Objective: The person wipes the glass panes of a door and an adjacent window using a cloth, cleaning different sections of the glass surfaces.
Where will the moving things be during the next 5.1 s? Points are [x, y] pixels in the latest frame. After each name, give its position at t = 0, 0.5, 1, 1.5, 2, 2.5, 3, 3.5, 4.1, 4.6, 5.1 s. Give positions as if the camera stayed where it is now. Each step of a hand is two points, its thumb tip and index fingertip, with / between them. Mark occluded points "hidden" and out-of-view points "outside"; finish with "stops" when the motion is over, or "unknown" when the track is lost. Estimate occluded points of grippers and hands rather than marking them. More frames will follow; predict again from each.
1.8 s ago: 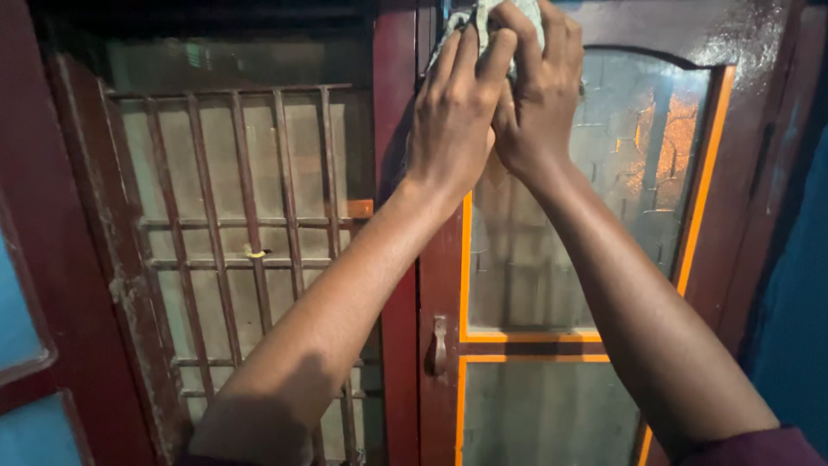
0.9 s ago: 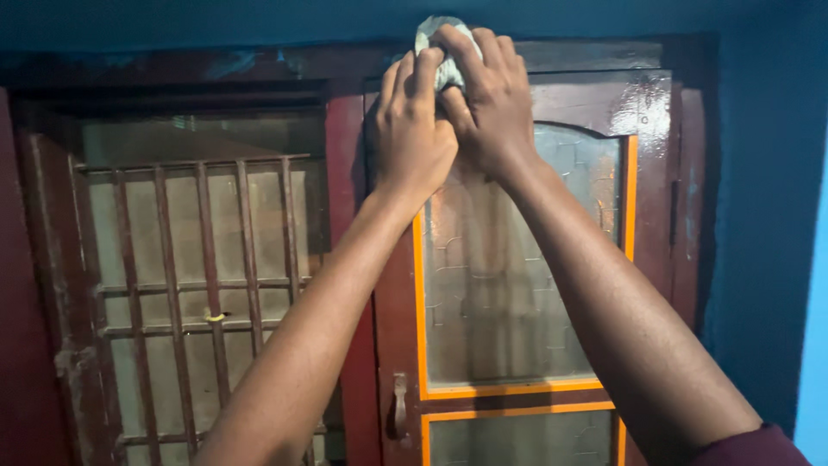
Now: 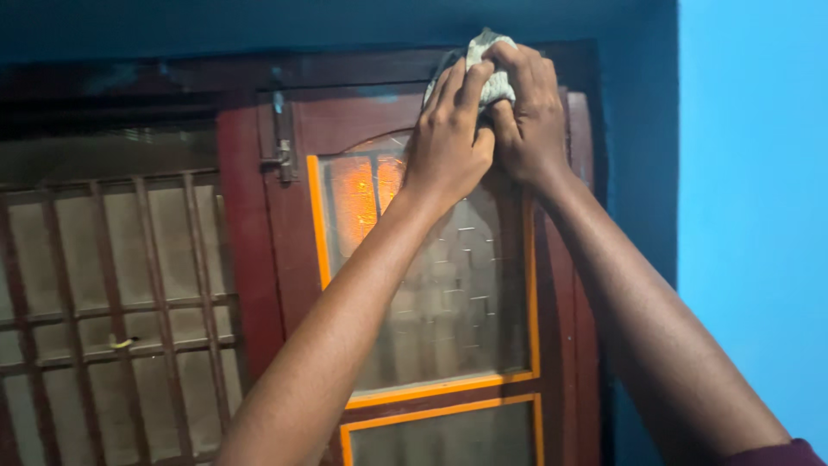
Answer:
pale grey-green cleaning cloth: [485, 75] [551, 76] [547, 75] [467, 74] [370, 69] [352, 71] [401, 69] [504, 60] [551, 56] [560, 85] [555, 140]
left hand: [481, 124]/[485, 63] [534, 113]/[558, 58] [528, 106]/[545, 56] [446, 106]/[460, 49] [344, 112]/[358, 55] [342, 109]/[342, 61] [380, 98]/[393, 51] [472, 92]/[501, 41] [530, 94]/[548, 11] [539, 116]/[569, 47] [546, 190]/[579, 137]
right hand: [500, 101]/[494, 45] [570, 96]/[573, 42] [548, 110]/[552, 54] [471, 104]/[471, 50] [374, 97]/[375, 42] [346, 102]/[351, 40] [397, 95]/[407, 36] [503, 93]/[521, 27] [555, 85]/[587, 15] [573, 117]/[594, 48] [593, 184]/[592, 127]

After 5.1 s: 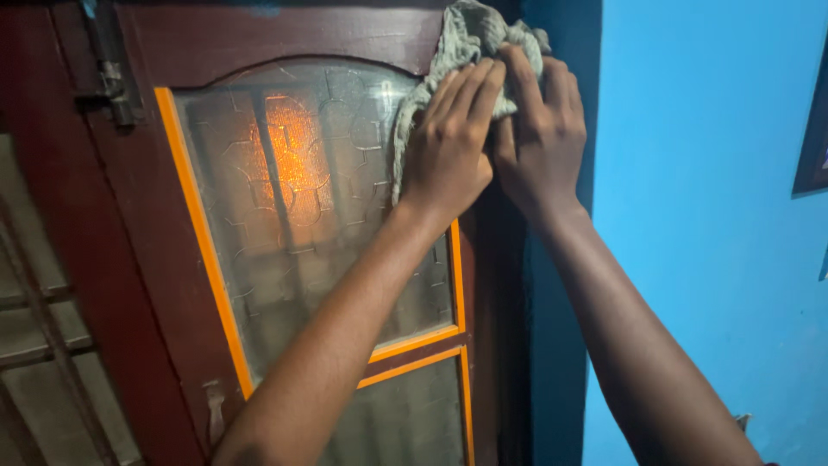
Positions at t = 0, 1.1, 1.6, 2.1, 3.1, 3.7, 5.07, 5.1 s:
pale grey-green cleaning cloth: [474, 67] [509, 97] [514, 112] [507, 167] [520, 193] [510, 229] [508, 188] [507, 174]
left hand: [465, 126]/[498, 64] [464, 133]/[486, 56] [454, 147]/[505, 81] [464, 202]/[492, 152] [484, 203]/[502, 173] [482, 248]/[489, 213] [472, 213]/[488, 174] [475, 198]/[487, 155]
right hand: [512, 120]/[511, 52] [481, 129]/[524, 80] [483, 137]/[516, 80] [490, 185]/[512, 140] [501, 215]/[517, 163] [495, 251]/[508, 200] [489, 215]/[501, 165] [487, 201]/[500, 146]

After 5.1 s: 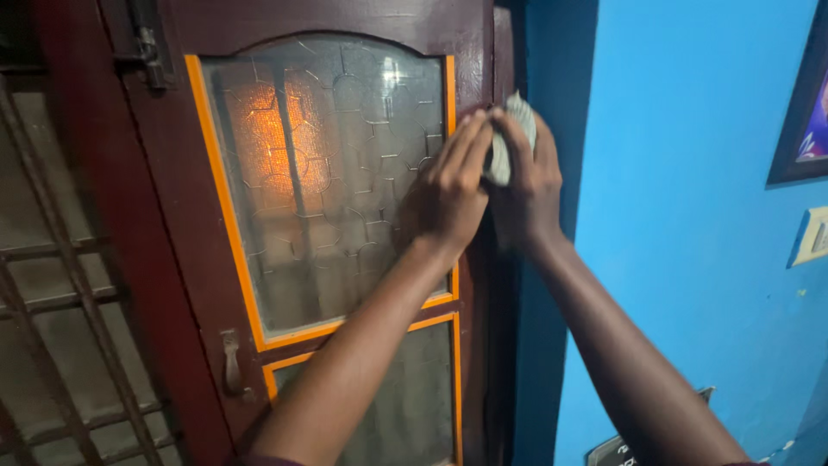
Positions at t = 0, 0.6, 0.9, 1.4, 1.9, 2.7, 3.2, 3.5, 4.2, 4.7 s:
pale grey-green cleaning cloth: [506, 142] [507, 55] [489, 111] [483, 46] [495, 82] [499, 210] [499, 269] [495, 305] [494, 337] [449, 359]
left hand: [474, 164]/[489, 123] [463, 83]/[485, 28] [456, 152]/[468, 110] [448, 89]/[468, 35] [457, 109]/[473, 64] [472, 237]/[482, 211] [472, 298]/[484, 274] [470, 330]/[480, 309] [472, 361]/[479, 336] [426, 385]/[431, 359]
right hand: [485, 168]/[502, 113] [493, 85]/[502, 24] [481, 135]/[481, 79] [469, 77]/[470, 11] [490, 104]/[481, 45] [491, 240]/[488, 189] [486, 294]/[491, 249] [486, 329]/[488, 285] [482, 357]/[489, 316] [429, 374]/[441, 337]

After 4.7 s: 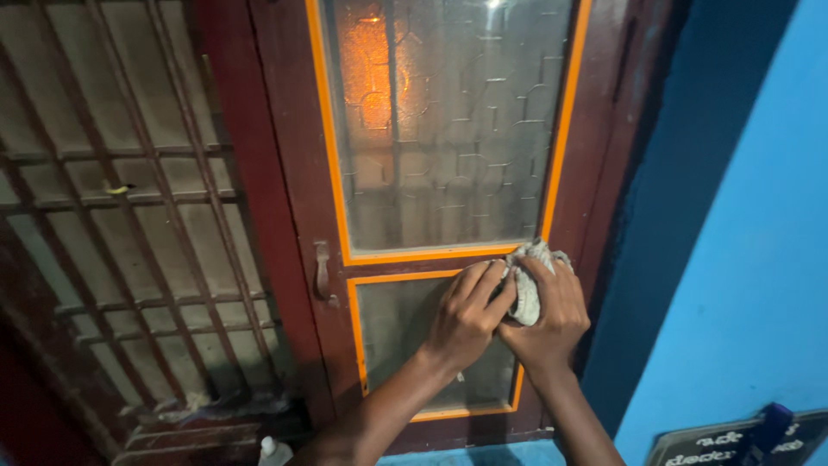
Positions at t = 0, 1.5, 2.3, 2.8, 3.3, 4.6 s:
pale grey-green cleaning cloth: [527, 282] [424, 290] [511, 279] [504, 283] [433, 298] [398, 300]
left hand: [498, 302]/[508, 278] [401, 302]/[410, 286] [488, 293]/[497, 272] [472, 303]/[486, 277] [403, 317]/[415, 290] [369, 333]/[380, 304]
right hand: [503, 292]/[523, 259] [413, 311]/[418, 271] [497, 301]/[506, 258] [484, 300]/[498, 260] [405, 316]/[425, 275] [389, 329]/[389, 282]

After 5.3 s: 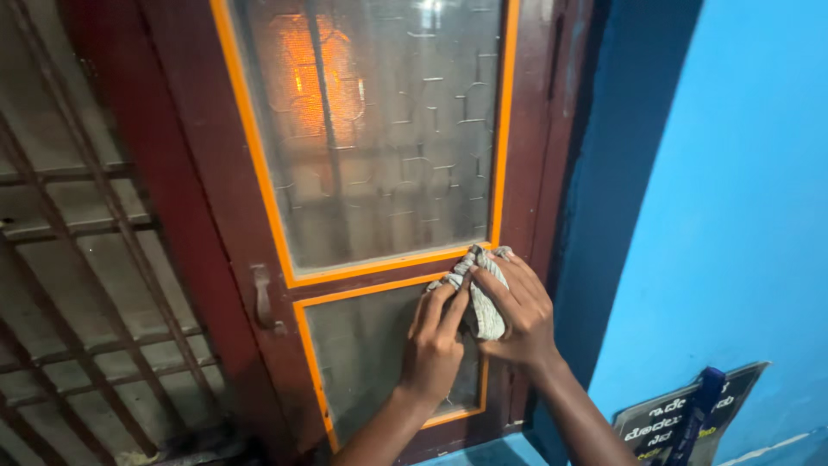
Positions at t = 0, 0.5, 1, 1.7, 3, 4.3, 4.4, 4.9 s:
pale grey-green cleaning cloth: [480, 290] [531, 262] [526, 280] [510, 331] [511, 413] [519, 379] [524, 362] [533, 246]
left hand: [447, 326]/[465, 285] [499, 303]/[516, 262] [503, 313]/[512, 280] [494, 360]/[499, 331] [492, 436]/[500, 407] [504, 404]/[508, 375] [504, 384]/[512, 355] [508, 275]/[520, 240]
right hand: [476, 321]/[478, 269] [516, 286]/[531, 242] [513, 298]/[527, 260] [500, 350]/[511, 316] [508, 429]/[512, 396] [511, 398]/[516, 369] [510, 373]/[519, 348] [513, 256]/[535, 227]

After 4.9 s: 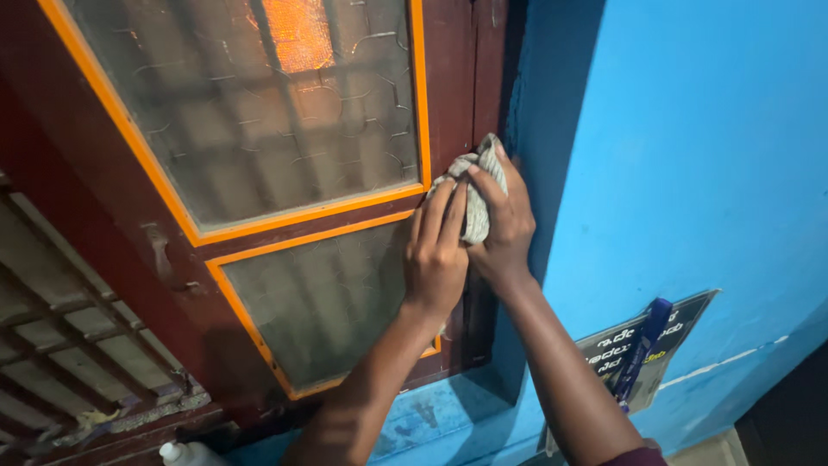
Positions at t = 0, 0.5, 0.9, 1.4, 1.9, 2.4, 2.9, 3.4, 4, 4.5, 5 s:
pale grey-green cleaning cloth: [475, 189] [465, 238] [465, 287] [471, 312] [474, 342] [474, 361] [465, 363] [413, 382] [295, 423] [301, 422] [328, 416]
left hand: [450, 223]/[460, 183] [441, 270]/[452, 236] [447, 314]/[454, 284] [452, 343]/[460, 312] [457, 368]/[465, 342] [459, 382]/[465, 360] [445, 392]/[455, 365] [388, 414]/[395, 387] [278, 458]/[267, 427] [298, 462]/[278, 434] [328, 451]/[306, 427]
right hand: [454, 202]/[475, 166] [452, 248]/[464, 221] [454, 295]/[464, 271] [458, 327]/[473, 301] [472, 355]/[475, 330] [475, 387]/[471, 350] [456, 378]/[466, 348] [394, 397]/[403, 365] [291, 446]/[277, 413] [287, 444]/[275, 412] [313, 445]/[295, 411]

